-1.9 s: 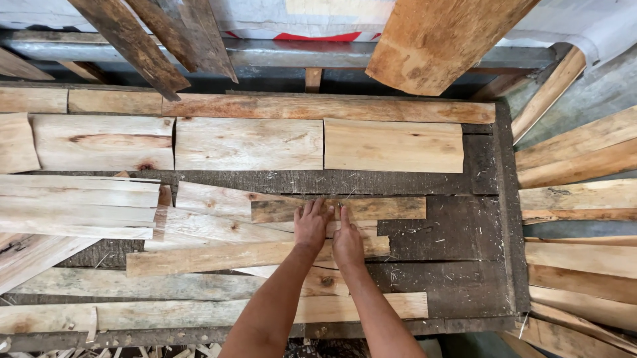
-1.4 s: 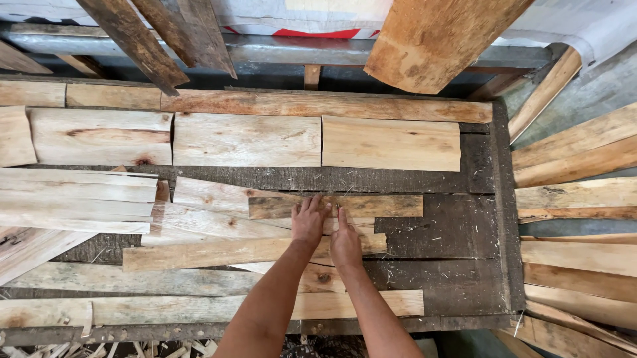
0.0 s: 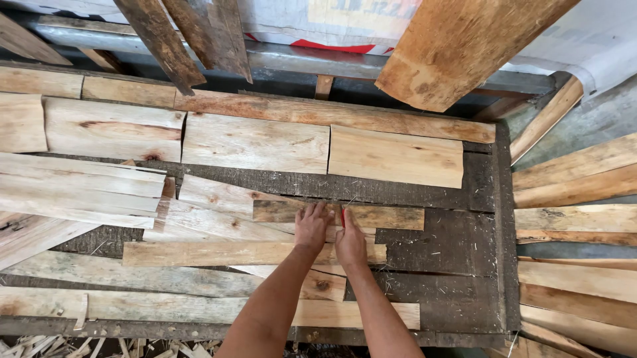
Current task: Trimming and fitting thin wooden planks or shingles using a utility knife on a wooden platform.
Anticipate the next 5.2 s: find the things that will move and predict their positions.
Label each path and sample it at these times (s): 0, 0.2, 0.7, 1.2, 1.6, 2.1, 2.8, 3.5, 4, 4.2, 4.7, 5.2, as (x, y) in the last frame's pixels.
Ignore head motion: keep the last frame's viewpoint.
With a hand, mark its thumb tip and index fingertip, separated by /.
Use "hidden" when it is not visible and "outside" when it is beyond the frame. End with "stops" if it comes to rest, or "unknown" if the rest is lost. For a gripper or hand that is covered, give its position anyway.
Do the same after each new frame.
red utility knife: (342, 218) (342, 217) (343, 217) (342, 216) (342, 232) (346, 217) (343, 213) (348, 221) (344, 216) (343, 216) (343, 214) (345, 241)
right hand: (343, 230)/(350, 207) (342, 229)/(350, 207) (342, 228)/(349, 207) (342, 227)/(349, 205) (344, 248)/(350, 225) (347, 229)/(353, 207) (342, 227)/(351, 206) (348, 233)/(354, 212) (344, 227)/(350, 206) (343, 228)/(351, 208) (342, 230)/(350, 208) (347, 255)/(351, 231)

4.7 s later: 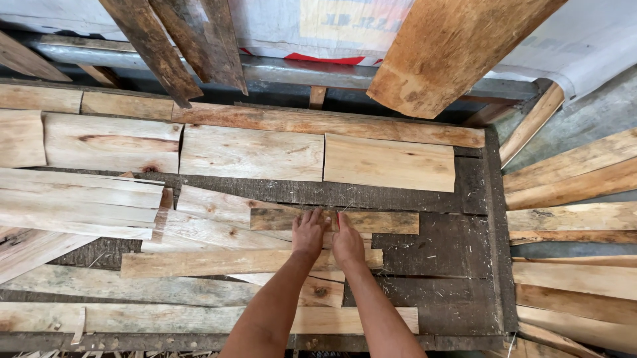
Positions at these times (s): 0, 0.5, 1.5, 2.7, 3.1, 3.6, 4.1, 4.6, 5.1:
red utility knife: (338, 220) (340, 246) (427, 217) (338, 221) (336, 224) (343, 238) (338, 222) stops
right hand: (338, 235)/(345, 214) (343, 259)/(347, 236) (416, 221)/(423, 220) (339, 231)/(345, 208) (339, 238)/(344, 216) (342, 253)/(350, 230) (337, 233)/(345, 212) (338, 233)/(344, 211) (339, 225)/(342, 210)

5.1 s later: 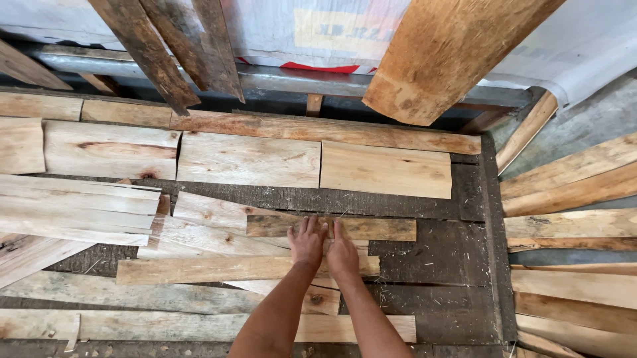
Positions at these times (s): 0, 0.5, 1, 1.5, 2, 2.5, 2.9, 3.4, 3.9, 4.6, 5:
red utility knife: (333, 230) (342, 245) (336, 229) (335, 230) (334, 251) (351, 256) (354, 270) (354, 282) (353, 265) (360, 260) (329, 241)
mottled brown wood strip: (331, 228) (332, 227) (331, 227) (332, 228) (332, 226) (334, 228) (342, 230) (341, 241) (339, 232) (320, 237) (321, 237)
left hand: (316, 243)/(326, 223) (317, 241)/(326, 224) (319, 240)/(326, 224) (318, 241)/(326, 224) (316, 241)/(327, 223) (325, 236)/(324, 216) (325, 242)/(325, 215) (330, 254)/(333, 226) (319, 232)/(324, 226) (312, 231)/(305, 229) (313, 232)/(305, 229)
right hand: (337, 231)/(340, 216) (341, 257)/(350, 234) (337, 240)/(343, 217) (335, 239)/(341, 216) (335, 258)/(342, 237) (351, 266)/(354, 255) (360, 243)/(363, 244) (367, 242)/(362, 244) (357, 251)/(359, 251) (356, 266)/(362, 262) (331, 250)/(333, 231)

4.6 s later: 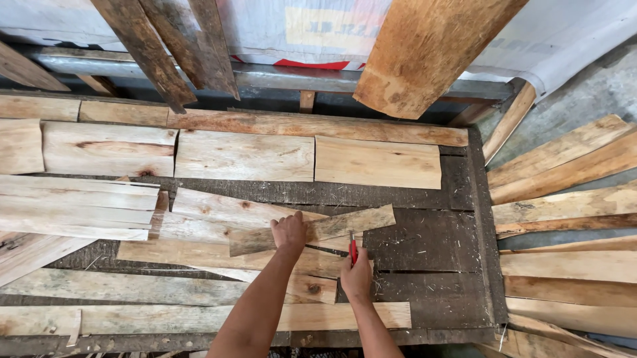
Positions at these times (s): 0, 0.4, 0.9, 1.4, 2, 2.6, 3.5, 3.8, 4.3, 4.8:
red utility knife: (353, 251) (322, 233) (320, 234) (319, 236) (316, 238) (320, 250) (339, 286) (335, 278) (346, 289) (341, 274)
mottled brown wood strip: (314, 230) (314, 230) (314, 231) (313, 233) (310, 231) (311, 233) (333, 242) (367, 235) (334, 267) (372, 284)
short mottled pale wood piece: hidden hidden hidden hidden hidden hidden (266, 254) (259, 243) (271, 241) (271, 241)
left hand: (306, 224)/(299, 222) (307, 225)/(299, 223) (306, 226)/(298, 222) (306, 228)/(297, 225) (303, 226)/(294, 223) (303, 227)/(295, 224) (314, 231)/(303, 235) (296, 233)/(291, 228) (302, 247)/(316, 259) (340, 272)/(341, 276)
right hand: (349, 257)/(355, 253) (325, 241)/(326, 223) (323, 240)/(324, 224) (321, 244)/(323, 225) (321, 247)/(321, 229) (321, 263)/(325, 243) (347, 239)/(342, 240) (344, 249)/(339, 250) (365, 281)/(366, 256) (359, 301)/(367, 268)

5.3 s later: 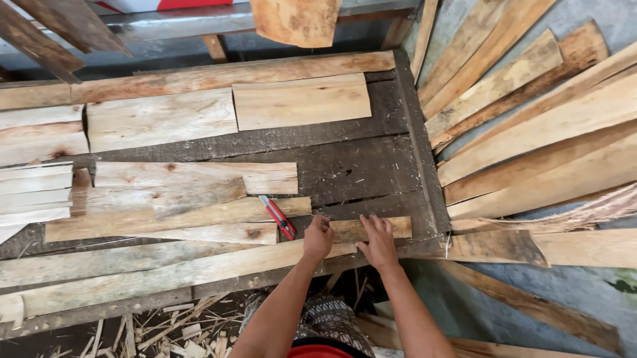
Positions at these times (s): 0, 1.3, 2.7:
mottled brown wood strip: (369, 230) (395, 232) (396, 230)
left hand: (334, 228)/(327, 221) (358, 251)/(354, 227) (353, 247)/(355, 229)
right hand: (358, 244)/(362, 215) (365, 242)/(378, 222) (364, 242)/(375, 224)

